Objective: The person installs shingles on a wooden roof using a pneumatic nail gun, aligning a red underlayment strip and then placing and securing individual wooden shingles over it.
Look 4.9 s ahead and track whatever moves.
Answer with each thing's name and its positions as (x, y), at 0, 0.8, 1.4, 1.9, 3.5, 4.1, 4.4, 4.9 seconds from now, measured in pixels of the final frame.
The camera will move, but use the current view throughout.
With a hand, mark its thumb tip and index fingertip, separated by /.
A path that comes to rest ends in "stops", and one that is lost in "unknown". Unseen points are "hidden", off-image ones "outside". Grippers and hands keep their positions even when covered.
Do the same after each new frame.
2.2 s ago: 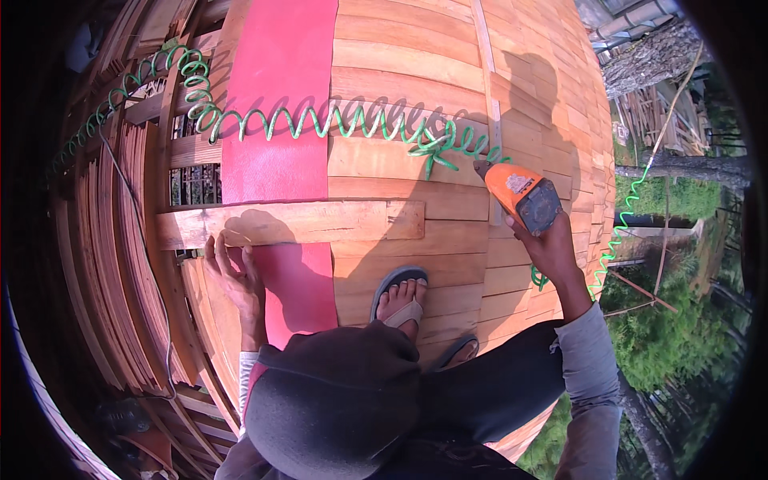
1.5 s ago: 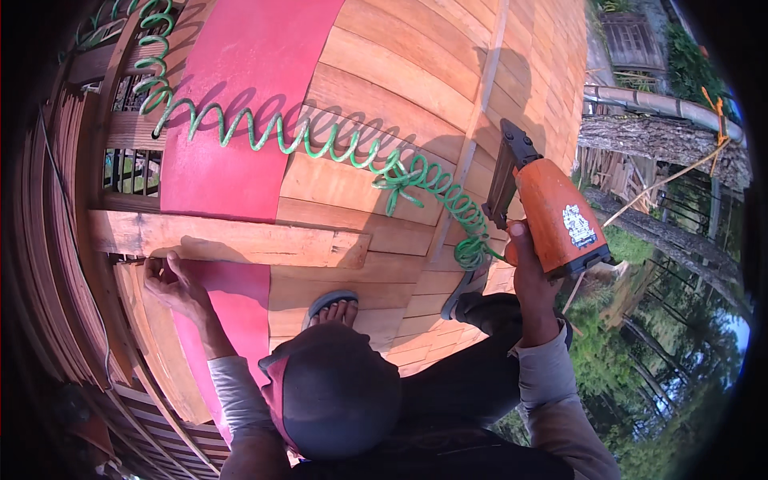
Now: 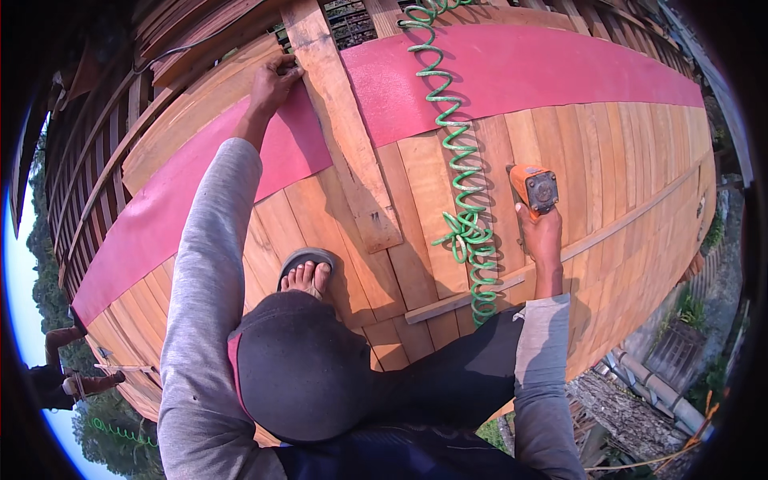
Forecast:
orange pneumatic nail gun: (535, 190) (532, 186) (529, 185) (527, 186) outside outside outside (332, 6)
pale wooden shingle with dark marks: (342, 120) (351, 113) (343, 125) (342, 127) (339, 104) (327, 80) (327, 73) (329, 86)
left hand: (301, 68)/(295, 58) (345, 46)/(293, 52) (333, 46)/(297, 55) (324, 48)/(300, 51) (336, 54)/(301, 54) (335, 67)/(308, 56) (332, 63)/(308, 54) (325, 63)/(300, 55)
right hand: (517, 206)/(530, 202) (515, 209)/(529, 204) (515, 205)/(528, 199) (514, 206)/(528, 201) (358, 4)/outside (312, 8)/outside (317, 2)/outside outside

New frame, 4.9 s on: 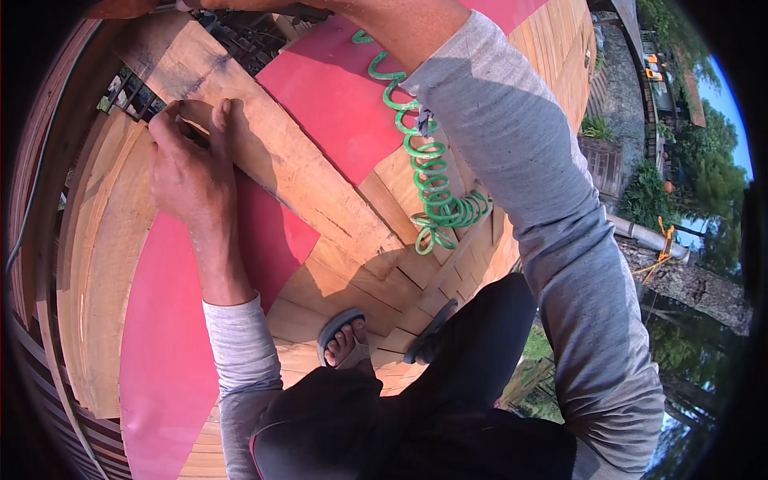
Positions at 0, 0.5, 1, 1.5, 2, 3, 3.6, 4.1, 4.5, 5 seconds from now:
orange pneumatic nail gun: (222, 5) outside (354, 60) (415, 209) (392, 255) (556, 212) (528, 212) (594, 298) (647, 333) (650, 358)
left hand: (225, 103)/(175, 111) (194, 147)/(172, 130) (170, 178)/(159, 168) (146, 200)/(134, 191) (92, 198)/(77, 187) (70, 221)/(64, 222) (111, 243)/(82, 234) unknown
right hand: outside (316, 39)/(319, 8) (365, 118)/(360, 81) (439, 234)/(429, 210) (414, 258)/(385, 208) (546, 211)/(546, 205) (517, 226)/(521, 215) (587, 301)/(583, 298) (646, 334)/(642, 334) (657, 351)/(650, 349)

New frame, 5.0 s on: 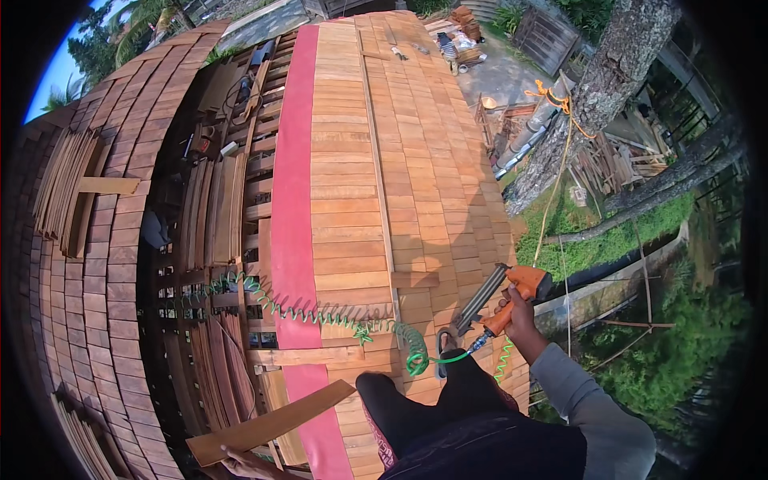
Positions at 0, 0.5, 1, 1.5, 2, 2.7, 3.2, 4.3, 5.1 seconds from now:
orange pneumatic nail gun: (516, 292) (552, 292) (528, 302) (479, 335) (485, 339) (460, 325) (451, 333) (440, 336) (452, 323)
brown wooden shingle: (274, 424) (288, 385) (338, 363) (312, 373) (309, 376) (274, 393) (287, 402) (290, 397) hidden
tan wooden shingle: hidden hidden hidden hidden hidden hidden hidden (275, 404) (304, 369)
left hand: (222, 442)/(226, 440) (251, 408)/(249, 406) (289, 374)/(298, 375) (257, 364)/(264, 367) (252, 369)/(258, 372) (267, 395)/(262, 394) (286, 392)/(283, 395) (268, 408)/(268, 407) (281, 376)/(287, 376)
right hand: (514, 283)/(515, 283) (552, 279)/(545, 280) (520, 302)/(529, 299) (473, 337)/(480, 331) (477, 339)/(485, 334) (455, 329)/(464, 322) (447, 338)/(456, 330) (437, 341)/(443, 336) (450, 330)/(456, 323)

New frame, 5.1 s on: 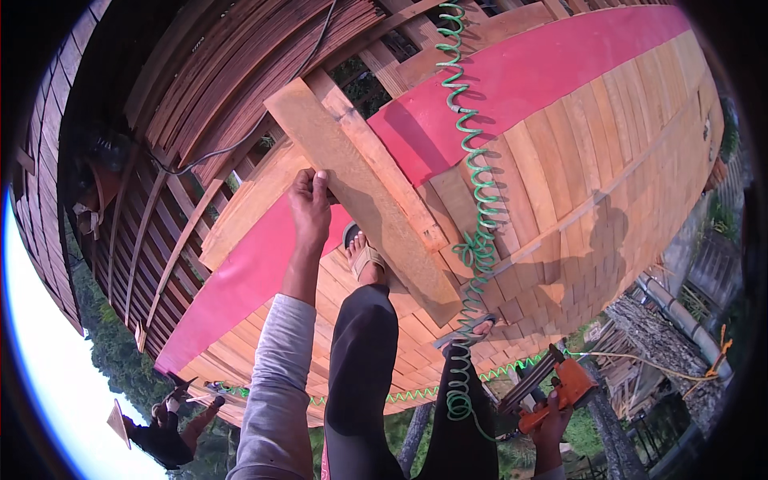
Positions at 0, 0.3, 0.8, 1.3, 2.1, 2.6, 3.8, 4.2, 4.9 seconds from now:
orange pneumatic nail gun: (560, 386) (564, 401) (555, 407) (554, 411) (628, 433) (680, 441) hidden hidden hidden
tan wooden shingle: (364, 198) (368, 173) (357, 177) (372, 174) (258, 198) (136, 129) hidden hidden hidden
left hand: (317, 169)/(324, 177) (330, 141)/(331, 148) (316, 135)/(315, 140) (329, 141)/(330, 148) (193, 213)/(196, 191) (60, 280)/(68, 242) unknown
right hand: (555, 391)/(559, 387) (557, 404)/(561, 399) (548, 409)/(551, 401) (545, 414)/(551, 407) (632, 437)/(632, 428) unknown

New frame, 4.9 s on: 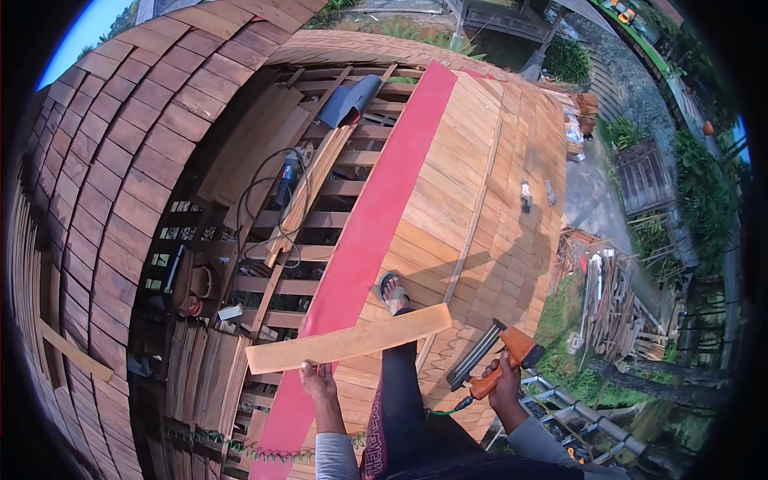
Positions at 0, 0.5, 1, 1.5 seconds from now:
orange pneumatic nail gun: (509, 353) (496, 290) (480, 287) (465, 277)
tan wooden shingle: (350, 341) (373, 244) (356, 239) (356, 248)
left hand: (302, 360)/(305, 356) (346, 240)/(349, 241) (330, 228)/(330, 236) (325, 232)/(316, 240)
right hand: (504, 352)/(502, 355) (492, 293)/(490, 296) (477, 290)/(476, 292) (461, 281)/(461, 283)

